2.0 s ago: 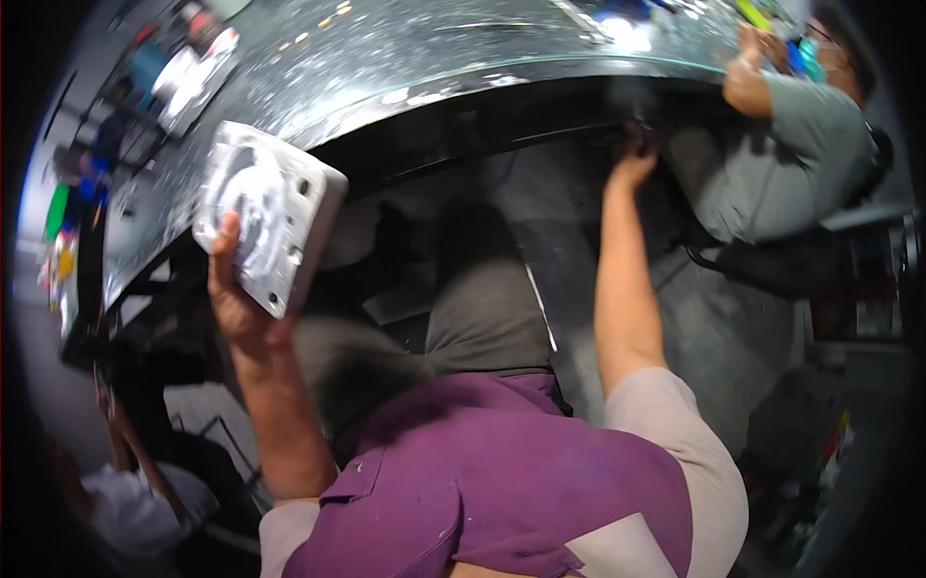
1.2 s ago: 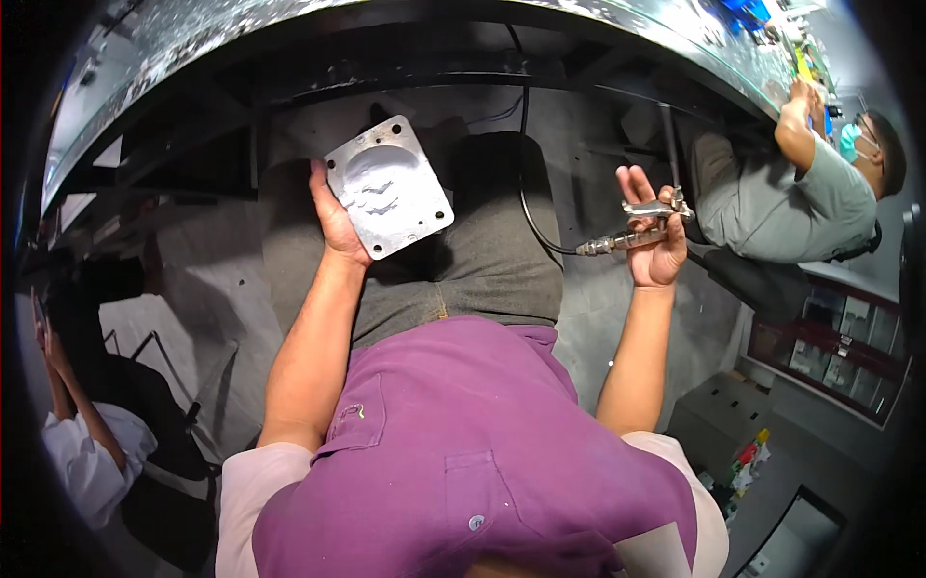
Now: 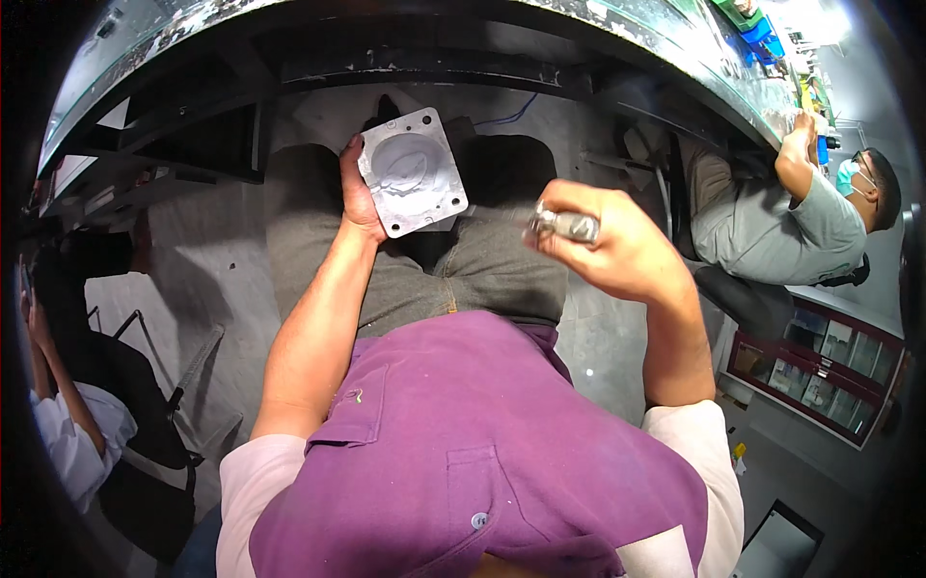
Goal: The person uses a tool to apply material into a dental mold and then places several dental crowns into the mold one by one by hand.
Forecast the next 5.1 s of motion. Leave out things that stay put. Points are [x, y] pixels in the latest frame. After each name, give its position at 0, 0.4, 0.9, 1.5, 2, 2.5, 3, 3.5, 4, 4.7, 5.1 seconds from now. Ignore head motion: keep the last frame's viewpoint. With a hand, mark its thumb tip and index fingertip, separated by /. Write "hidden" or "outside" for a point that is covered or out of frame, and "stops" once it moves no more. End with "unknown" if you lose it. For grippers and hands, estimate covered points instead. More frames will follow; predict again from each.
square metal dental flask with plaster mold: [412, 172] [411, 172] [411, 177] [407, 165] [407, 176] [329, 132] outside outside outside stops
metal air blow gun with hose: [561, 225] [565, 199] [578, 193] [583, 287] [601, 214] [682, 190] hidden hidden hidden hidden hidden
thin metal dental carving tool: hidden hidden hidden hidden hidden [659, 2] [659, 2] outside outside [549, 15] [534, 27]
left hand: [351, 130]/[418, 128] [347, 130]/[411, 127] [347, 131]/[414, 130] [350, 128]/[404, 122] [344, 145]/[403, 133] [189, 63]/[322, 13] unknown
right hand: [533, 244]/[544, 229] [539, 210]/[558, 205] [549, 209]/[569, 209] [565, 324]/[565, 298] [575, 230]/[591, 225] [696, 171]/[690, 163] [672, 140]/[701, 148] outside outside outside outside

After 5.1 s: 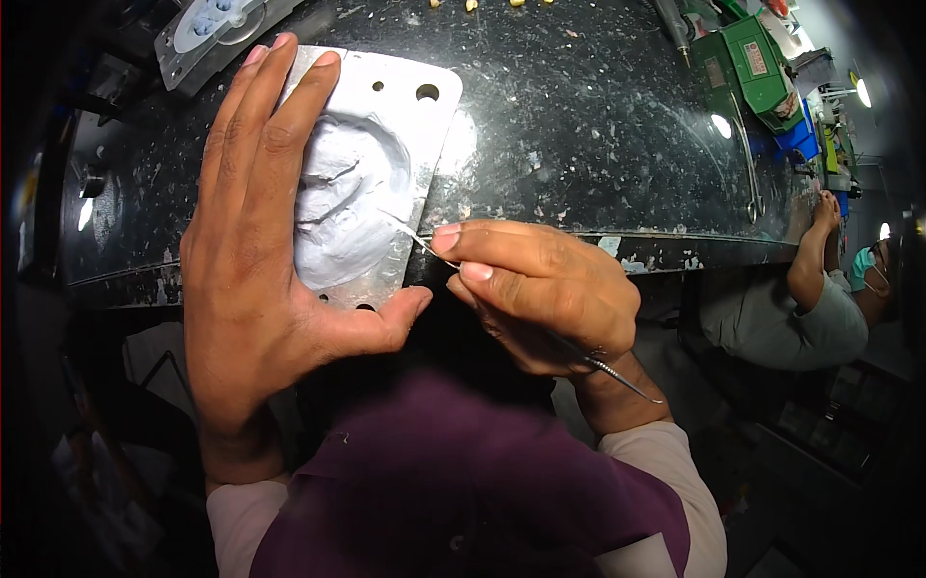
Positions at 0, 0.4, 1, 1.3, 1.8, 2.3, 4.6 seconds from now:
thin metal dental carving tool: [528, 314] [523, 309] [580, 254] [667, 314] [657, 106] [647, 101] [647, 101]
right hand: [450, 277]/[464, 267] [462, 270]/[482, 266] [471, 255]/[474, 231] [538, 300]/[487, 267] [666, 134]/[665, 122] [523, 335]/[512, 312] [451, 272]/[443, 238]

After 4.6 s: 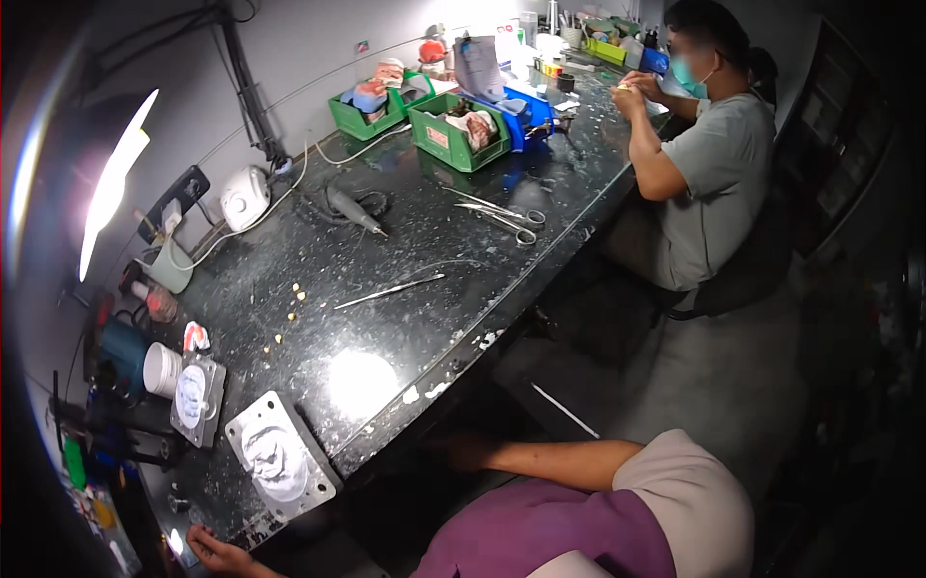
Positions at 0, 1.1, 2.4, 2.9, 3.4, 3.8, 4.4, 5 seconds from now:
small translucent glue bottle: hidden hidden [534, 172] [384, 384] [362, 373] [361, 374] [376, 347] [405, 203]
left hand: [191, 527]/[195, 521] [170, 396]/[175, 415] [225, 499]/[175, 455] [302, 506]/[241, 395] [294, 494]/[227, 453] [270, 522]/[228, 494] [311, 520]/[218, 438] [320, 504]/[226, 448]
right hand: [445, 456]/[421, 440] [557, 45]/[562, 46] [548, 137]/[504, 133] [376, 379]/[346, 342] [388, 363]/[356, 368] [383, 368]/[354, 369] [380, 348]/[348, 340] [392, 203]/[392, 184]

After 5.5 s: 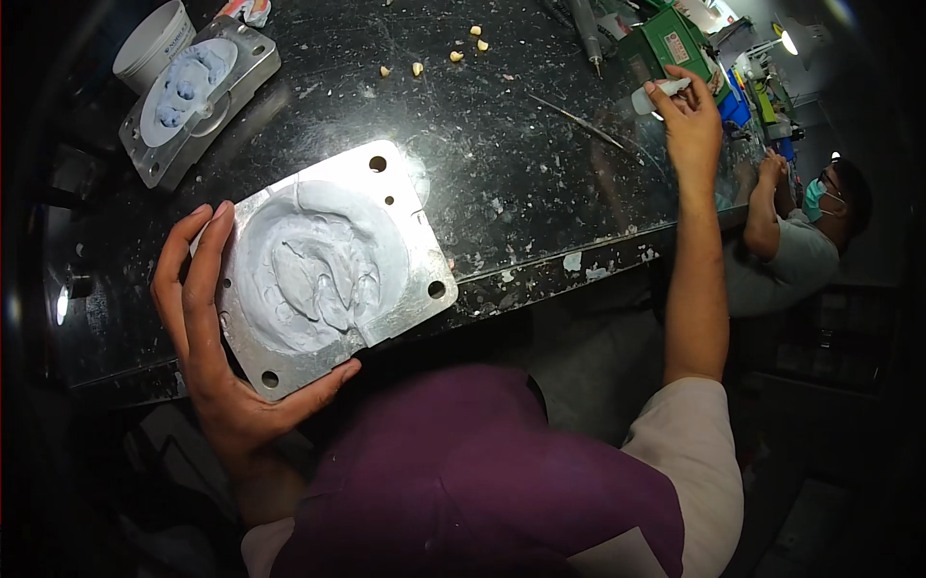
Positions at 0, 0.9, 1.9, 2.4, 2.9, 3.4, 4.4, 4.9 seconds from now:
small ivory dental crown: [482, 45] [484, 45] [541, 241] [322, 291] [280, 248] [283, 248] [268, 263] [277, 255]
left hand: [338, 360]/[219, 209] [349, 381]/[217, 209] [352, 519]/[383, 462] [334, 440]/[202, 318] [253, 308]/[226, 237] [255, 312]/[228, 238] [263, 318]/[226, 241] [261, 323]/[223, 247]
right hand: [647, 83]/[669, 62] [492, 44]/[487, 32] [549, 240]/[542, 213] [352, 270]/[323, 253] [306, 221]/[258, 220] [300, 210]/[260, 199] [274, 244]/[240, 242] [273, 240]/[276, 212]

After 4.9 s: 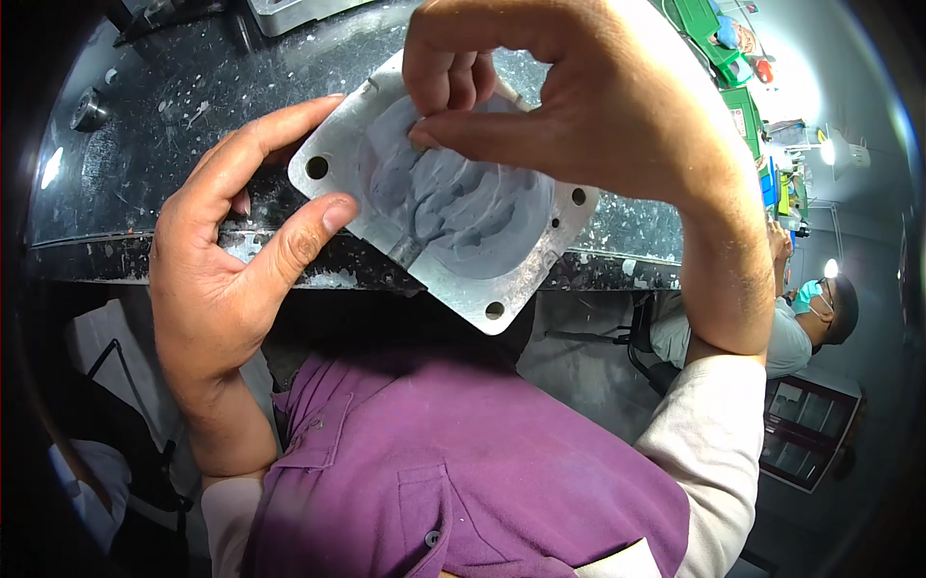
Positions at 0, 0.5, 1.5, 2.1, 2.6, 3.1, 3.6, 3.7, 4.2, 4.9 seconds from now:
small ivory dental crown: [418, 140] [426, 139] [549, 414] [560, 394] [544, 371] [527, 380] [621, 203] [610, 191] [596, 183] [591, 187]
left hand: [340, 214]/[322, 113] [346, 208]/[323, 111] [501, 490]/[518, 447] [552, 391]/[561, 382] [548, 358]/[557, 365] [515, 361]/[532, 373] [505, 486]/[501, 449] [442, 504]/[427, 469] [140, 224]/[161, 180] [157, 215]/[173, 170]
right hand: [442, 118]/[460, 93] [509, 108]/[508, 83] [551, 419]/[566, 394] [560, 394]/[587, 374] [554, 395]/[568, 366] [553, 377]/[565, 360] [629, 212]/[632, 200] [622, 198]/[625, 186] [609, 191]/[613, 180] [603, 195]/[609, 190]

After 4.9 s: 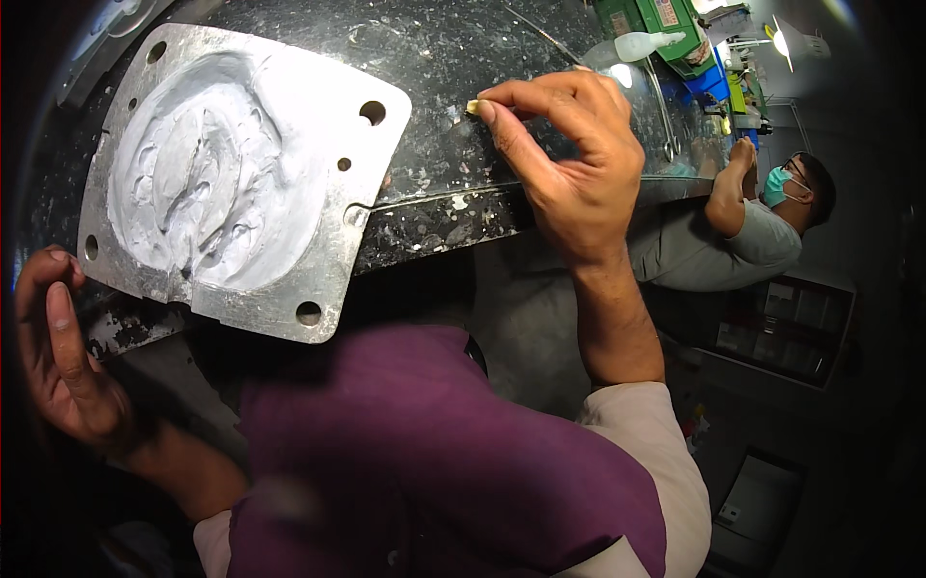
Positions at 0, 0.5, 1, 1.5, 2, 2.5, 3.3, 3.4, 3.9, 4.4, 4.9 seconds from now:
square metal dental flask with plaster mold: [224, 176] [248, 171] [276, 176] [268, 185] [252, 196] [256, 197] [290, 158] [284, 161] [275, 163] [272, 169] [278, 172]
small ivory dental crown: [473, 107] [493, 63] [233, 110] [222, 124] [214, 130] [207, 136] [237, 126] stops
left hand: [61, 307]/[60, 260] [184, 303]/[109, 158] [166, 301]/[114, 123] [161, 317]/[101, 135] [148, 338]/[87, 149] [152, 340]/[88, 161] [206, 268]/[144, 130] [209, 266]/[144, 129] [212, 272]/[129, 173] [210, 294]/[129, 254] [53, 284]/[76, 338]
right hand: [485, 112]/[490, 103] [497, 52]/[492, 28] [213, 107]/[177, 89] [193, 126]/[153, 104] [167, 107]/[158, 84] [162, 128]/[131, 107] outside outside outside outside outside

